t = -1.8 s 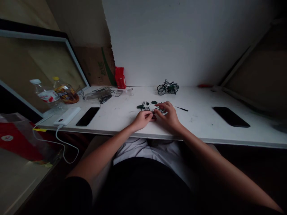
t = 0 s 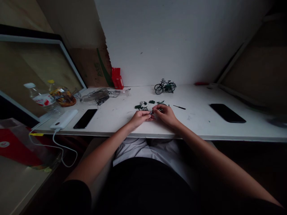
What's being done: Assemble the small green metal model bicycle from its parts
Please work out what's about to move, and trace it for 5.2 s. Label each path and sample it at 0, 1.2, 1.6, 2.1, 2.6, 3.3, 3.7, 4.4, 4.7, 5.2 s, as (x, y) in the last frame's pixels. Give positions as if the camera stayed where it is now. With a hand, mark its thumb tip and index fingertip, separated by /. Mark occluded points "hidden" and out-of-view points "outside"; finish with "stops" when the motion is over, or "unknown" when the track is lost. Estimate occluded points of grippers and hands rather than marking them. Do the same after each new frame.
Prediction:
small silver and black model bicycle part: (151, 113) (150, 113) (151, 114) (150, 115) (151, 115) (150, 114) (151, 112) (150, 112) (150, 113) (139, 115)
left hand: (153, 116)/(153, 114) (149, 113)/(150, 114) (150, 114)/(150, 116) (150, 115)/(149, 117) (151, 115)/(150, 118) (152, 115)/(152, 115) (152, 112)/(151, 112) (151, 110)/(149, 112) (150, 112)/(149, 113) (137, 114)/(138, 114)
right hand: (154, 109)/(153, 110) (169, 97)/(166, 100) (157, 116)/(154, 111) (154, 120)/(150, 114) (153, 118)/(151, 115) (152, 115)/(151, 108) (152, 113)/(152, 107) (166, 100)/(165, 103) (158, 106)/(157, 112) (165, 101)/(163, 102)

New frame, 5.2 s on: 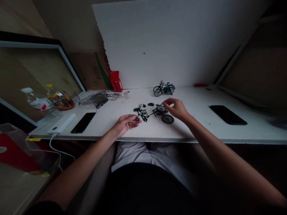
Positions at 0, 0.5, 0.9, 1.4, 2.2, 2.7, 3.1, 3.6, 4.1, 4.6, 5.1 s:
small silver and black model bicycle part: (137, 119) (136, 119) (135, 119) (141, 119) (147, 119) (147, 120) (147, 120) stops
left hand: (135, 117)/(136, 117) (136, 118)/(137, 118) (137, 120)/(138, 118) (142, 120)/(143, 119) (148, 121)/(149, 120) (149, 121)/(150, 121) (150, 123)/(149, 121) (149, 122)/(149, 120) stops
right hand: (163, 104)/(162, 105) (148, 111)/(146, 111) (146, 108)/(146, 108) (148, 111)/(147, 112) (148, 118)/(149, 118) (148, 119)/(148, 120) stops

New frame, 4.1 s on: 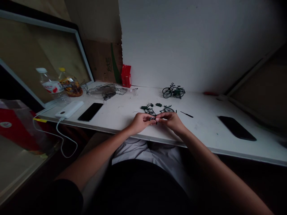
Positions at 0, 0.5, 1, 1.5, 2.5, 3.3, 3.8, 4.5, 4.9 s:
small black screwdriver: (187, 114) (187, 114) (187, 114) (187, 114) (187, 114) (187, 114) (187, 114) (187, 113) (181, 102)
right hand: (156, 119)/(156, 119) (155, 118)/(155, 119) (156, 119)/(155, 118) (156, 119)/(155, 118) (156, 117)/(155, 118) (131, 78)/(131, 69) (173, 97)/(171, 96) (192, 115)/(190, 115) (182, 102)/(182, 102)

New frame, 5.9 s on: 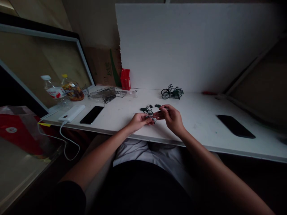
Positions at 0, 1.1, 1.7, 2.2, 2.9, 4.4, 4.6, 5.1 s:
right hand: (162, 107)/(160, 109) (158, 111)/(157, 113) (157, 113)/(156, 107) stops

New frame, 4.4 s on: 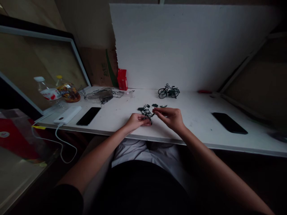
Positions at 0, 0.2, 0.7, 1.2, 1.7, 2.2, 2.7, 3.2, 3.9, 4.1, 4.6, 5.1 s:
small black screwdriver: (153, 115) (153, 116) (153, 116) (153, 116) (154, 114) (153, 113) (151, 115) (150, 116) (150, 115) (151, 115) (151, 115) (188, 106)
small silver and black model bicycle part: (148, 119) (147, 119) (147, 119) (147, 120) (147, 118) (143, 116) (142, 115) stops
left hand: (152, 120)/(150, 119) (153, 122)/(151, 121) (152, 122)/(150, 120) (152, 122)/(150, 121) (150, 117)/(148, 117) (148, 116)/(146, 114) (144, 116)/(145, 113) (141, 116)/(145, 115) (142, 116)/(144, 115) (143, 115)/(143, 114) stops
right hand: (155, 113)/(154, 110) (154, 113)/(155, 113) (154, 113)/(154, 111) (153, 113)/(156, 115) (156, 111)/(155, 108) (159, 113)/(153, 113) (155, 117)/(151, 116) (155, 119)/(150, 118) (154, 118)/(150, 116) (156, 116)/(153, 115) (154, 116)/(152, 115) (186, 99)/(184, 104)

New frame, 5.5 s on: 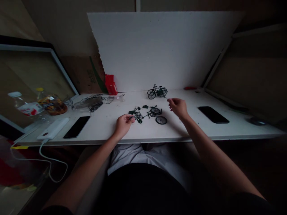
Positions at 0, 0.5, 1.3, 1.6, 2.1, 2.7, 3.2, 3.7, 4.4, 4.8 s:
small black screwdriver: (168, 100) (142, 115) (141, 116) (141, 116) (141, 116) (141, 116) (140, 118) stops
left hand: (135, 118)/(134, 117) (136, 118)/(135, 116) (137, 118)/(136, 117) (137, 119)/(135, 117) (137, 119)/(136, 117) (137, 119)/(136, 117) (133, 119)/(135, 117) (132, 120)/(135, 118) (131, 120)/(135, 119) (129, 121)/(136, 119)
right hand: (168, 98)/(167, 102) (145, 114)/(144, 113) (144, 115)/(143, 116) (145, 116)/(142, 116) (144, 116)/(143, 116) (145, 116)/(142, 116) (145, 120)/(141, 119) (143, 119)/(144, 123) (142, 120)/(144, 123) (141, 115)/(146, 125)

